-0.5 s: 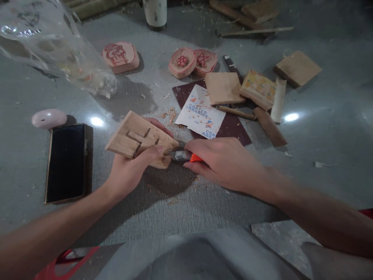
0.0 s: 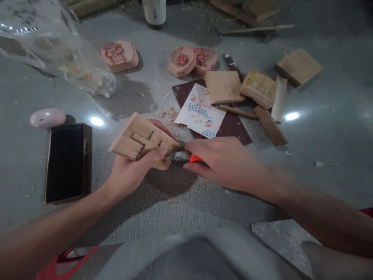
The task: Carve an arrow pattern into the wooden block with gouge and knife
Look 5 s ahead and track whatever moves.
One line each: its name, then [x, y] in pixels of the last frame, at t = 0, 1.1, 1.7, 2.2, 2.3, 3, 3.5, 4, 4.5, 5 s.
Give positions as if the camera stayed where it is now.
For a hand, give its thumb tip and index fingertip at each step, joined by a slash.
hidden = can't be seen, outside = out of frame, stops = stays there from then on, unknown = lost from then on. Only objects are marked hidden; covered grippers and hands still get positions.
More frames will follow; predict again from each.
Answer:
carved wooden block: [143, 140] [148, 144] stops
left hand: [166, 146]/[167, 138] [173, 151]/[170, 140] [175, 151]/[172, 139] [176, 153]/[176, 142] [176, 153]/[175, 141] stops
right hand: [183, 163]/[192, 159] [183, 164]/[194, 160] [185, 163]/[193, 160] [187, 162]/[192, 159] [187, 162]/[193, 159] [190, 161]/[193, 158] [188, 162]/[193, 159] [187, 163]/[194, 160] stops

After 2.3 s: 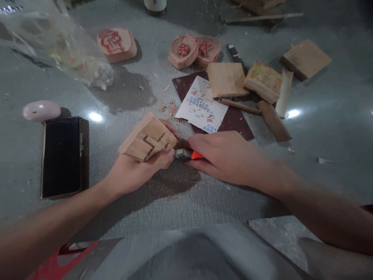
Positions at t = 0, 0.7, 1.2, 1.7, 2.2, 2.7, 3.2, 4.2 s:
left hand: [176, 148]/[176, 136] [176, 148]/[173, 135] [176, 148]/[173, 136] [176, 148]/[173, 135] [176, 148]/[173, 136] [175, 149]/[173, 136] [177, 148]/[173, 138] [170, 143]/[166, 134]
right hand: [188, 158]/[193, 155] [191, 157]/[193, 154] [189, 158]/[193, 155] [187, 159]/[194, 155] [186, 159]/[194, 156] [185, 160]/[195, 157] [184, 160]/[195, 157] [182, 163]/[192, 155]

